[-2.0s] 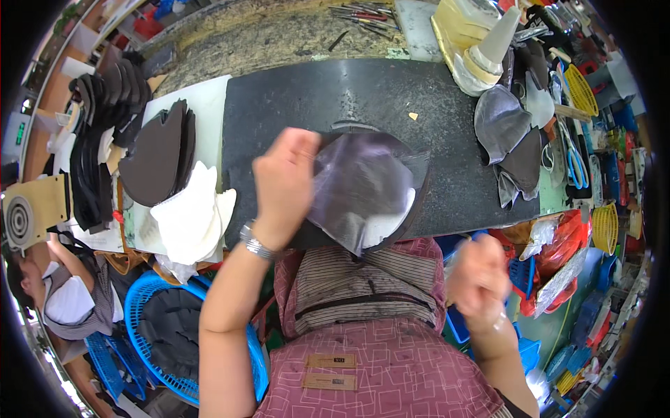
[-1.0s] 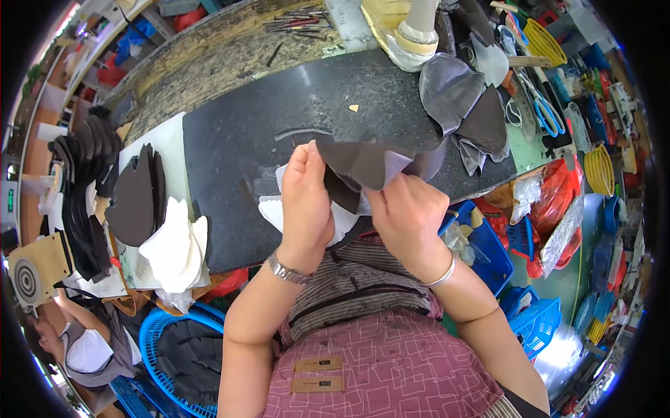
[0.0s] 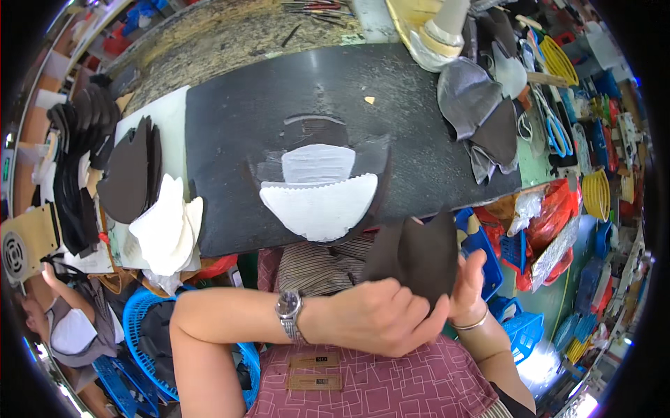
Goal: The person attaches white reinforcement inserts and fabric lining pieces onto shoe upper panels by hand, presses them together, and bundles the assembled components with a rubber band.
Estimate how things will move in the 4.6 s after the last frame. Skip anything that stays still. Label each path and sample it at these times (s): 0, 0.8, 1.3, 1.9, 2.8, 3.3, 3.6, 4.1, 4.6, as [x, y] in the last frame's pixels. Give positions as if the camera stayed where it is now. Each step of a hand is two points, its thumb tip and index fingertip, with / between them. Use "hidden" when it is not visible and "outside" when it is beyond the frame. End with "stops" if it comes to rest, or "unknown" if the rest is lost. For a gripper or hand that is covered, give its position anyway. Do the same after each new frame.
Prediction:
brown fabric lining piece: [414, 256] [341, 230] [324, 302] [311, 181] [296, 185] [271, 170] [271, 170] [271, 170] hidden
black shoe upper panel with grey patch: hidden hidden hidden hidden hidden hidden hidden [106, 64] [300, 183]
left hand: [426, 328]/[436, 300] [303, 223]/[320, 203] [249, 258]/[241, 250] [266, 164]/[259, 172] [306, 141]/[297, 98] [112, 138]/[101, 139] [122, 145]/[121, 136] [94, 78]/[91, 61] [344, 254]/[338, 215]
right hand: [471, 252]/[421, 225] [460, 206]/[406, 183] [418, 268]/[424, 261] [383, 166]/[385, 174] [367, 203]/[365, 160] [363, 203]/[362, 161] [376, 203]/[383, 166] [380, 199]/[388, 161] [465, 161]/[478, 140]

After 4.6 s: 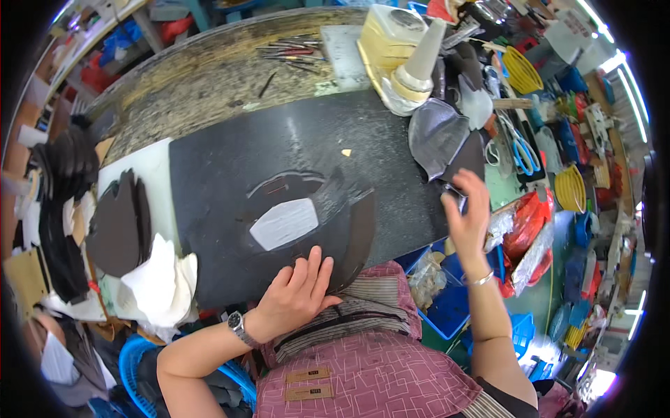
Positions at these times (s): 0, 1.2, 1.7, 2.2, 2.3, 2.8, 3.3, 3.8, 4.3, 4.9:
black shoe upper panel with grey patch: [293, 235] [310, 218] stops
white reinforcement insert: hidden [199, 270] [202, 243] [189, 253] [195, 235] [267, 132] [322, 253] [354, 286] [318, 218] [380, 262]
clear backing film: hidden hidden hidden hidden hidden hidden hidden [397, 268] [405, 283] hidden
left hand: [338, 295]/[330, 262] [225, 294]/[213, 277] [201, 279]/[193, 258] [189, 279]/[181, 257] [192, 277]/[185, 255] [211, 255]/[188, 214] [309, 234]/[312, 230] [345, 240]/[346, 241] [271, 185]/[270, 186] [392, 322]/[395, 312]
right hand: [443, 201]/[454, 180] [222, 246]/[209, 236] [208, 206]/[211, 205] [217, 223]/[197, 204] [210, 193]/[204, 192] [275, 132]/[265, 133] [354, 263]/[332, 256] [387, 282]/[374, 264] [420, 316]/[413, 304] [414, 277]/[404, 245]

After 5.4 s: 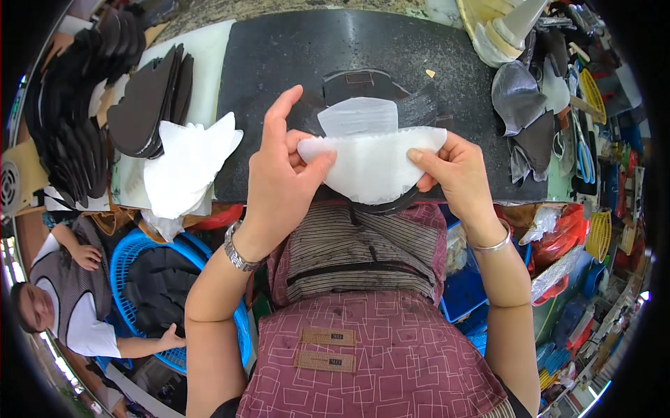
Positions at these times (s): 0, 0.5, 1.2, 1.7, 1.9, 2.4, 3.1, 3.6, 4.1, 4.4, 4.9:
white reinforcement insert: [372, 164] [387, 169] [402, 165] [374, 167] stops
brown fabric lining piece: [517, 96] [517, 96] [524, 98] [515, 95] [515, 97] [504, 106] [487, 201] [431, 196] [416, 167] [453, 192] [419, 228]
clear backing film: hidden hidden hidden hidden hidden hidden [490, 192] [418, 213] [482, 238] hidden hidden
left hand: [328, 153]/[295, 95] [366, 203]/[377, 139] [386, 222]/[395, 173] [406, 205]/[432, 153] [432, 194]/[449, 134] [510, 150]/[529, 125] [445, 240]/[458, 208] [410, 190]/[417, 174] [400, 88]/[397, 107] [475, 265]/[485, 243] [347, 210]/[401, 220]
right hand: [414, 151]/[410, 148] [408, 161]/[417, 171] [528, 129]/[530, 122] [490, 116]/[501, 103] [519, 107]/[515, 103] [525, 195]/[500, 180] [450, 219]/[455, 228] [418, 231]/[426, 230] [507, 255]/[511, 250] [464, 277]/[455, 251] [474, 210]/[420, 194]

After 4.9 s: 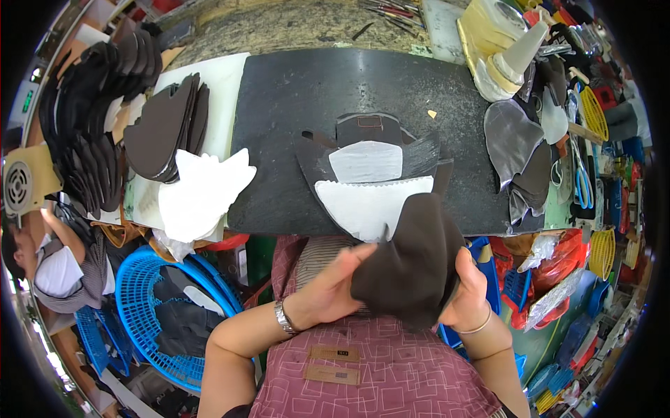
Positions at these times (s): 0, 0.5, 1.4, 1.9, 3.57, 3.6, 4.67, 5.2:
brown fabric lining piece: [410, 263] [391, 298] [365, 204] [367, 197] [364, 172] stops
left hand: [347, 245]/[397, 254] [290, 280]/[278, 272] [296, 176]/[298, 181] [310, 173]/[306, 172] [373, 248]/[371, 246] [374, 244]/[371, 242] [383, 232]/[381, 228] [391, 227]/[386, 201]
right hand: [463, 245]/[415, 230] [465, 287]/[464, 278] [442, 186]/[438, 176] [424, 166]/[424, 168] [411, 228]/[408, 213] [411, 228]/[409, 213] [414, 218]/[410, 210] [411, 206]/[413, 199]

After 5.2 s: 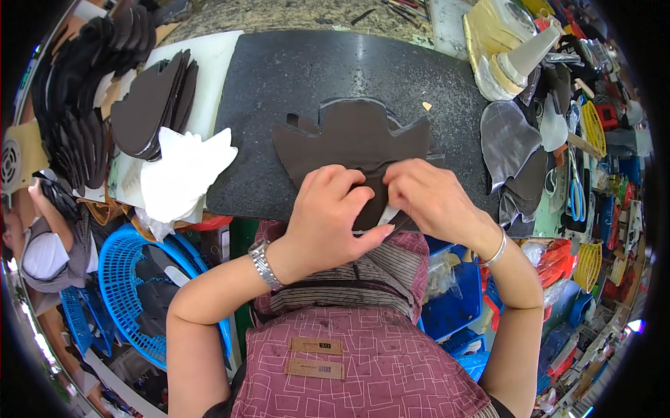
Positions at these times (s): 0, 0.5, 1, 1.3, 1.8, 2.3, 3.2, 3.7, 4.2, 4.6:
brown fabric lining piece: [353, 155] [353, 151] [354, 151] [356, 153] [367, 169] [258, 68] [146, 62] outside [224, 4] [337, 184]
stack of brown lined shoe uppers: [153, 104] [153, 104] [153, 104] [153, 104] [153, 104] [153, 104] [141, 56] outside [227, 11] [354, 186]
small stack of white inserts: hidden hidden hidden hidden hidden hidden [189, 133] [321, 88] [296, 89] [296, 89]
left hand: [375, 220]/[373, 193] [374, 207]/[369, 200] [372, 224]/[376, 171] [351, 204]/[354, 164] [307, 209]/[294, 169] [172, 106]/[186, 88] [121, 88]/[125, 71] outside [142, 53]/[186, 25] [312, 189]/[308, 168]
right hand: [399, 200]/[401, 193] [391, 201]/[391, 178] [398, 195]/[399, 179] [379, 224]/[374, 181] [413, 207]/[420, 167] [405, 167]/[419, 119] [170, 42]/[184, 29] [295, 9]/outside [409, 46]/[431, 22] [548, 171]/[550, 175]

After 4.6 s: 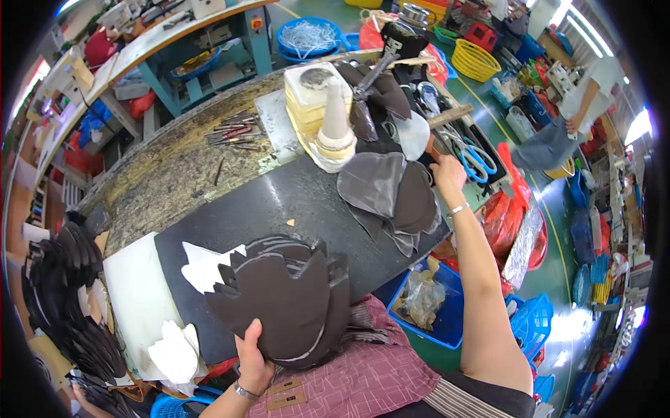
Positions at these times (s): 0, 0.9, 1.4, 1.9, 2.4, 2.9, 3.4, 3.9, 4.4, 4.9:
brown fabric lining piece: [277, 303] [272, 307] [272, 307] [278, 334] [194, 324] [120, 298] [102, 326] hidden hidden hidden
stack of brown lined shoe uppers: [288, 298] [271, 300] [271, 300] [282, 312] [193, 318] [119, 301] [97, 332] stops
white rubber band: hidden [243, 376] [273, 275] [290, 327] [204, 323] [117, 284] [101, 311] stops
brown lined shoe upper: hidden hidden hidden hidden [279, 315] [279, 315] [224, 328] [79, 311] [126, 302] hidden
left hand: [254, 324]/[249, 309] outside [287, 261]/[271, 235] [278, 328]/[274, 284] [186, 329]/[158, 281] [126, 298]/[99, 281] [210, 355]/[193, 332] [113, 335]/[100, 322] [157, 315]/[133, 290] [164, 339]/[134, 312]
right hand: [433, 162]/[438, 162] [329, 330]/[336, 324] [325, 306]/[273, 251] [358, 326]/[317, 253] [286, 297]/[276, 244] [250, 272]/[234, 238] [198, 242]/[186, 225] [126, 277]/[123, 271] [100, 289]/[90, 287] [203, 256]/[190, 234]

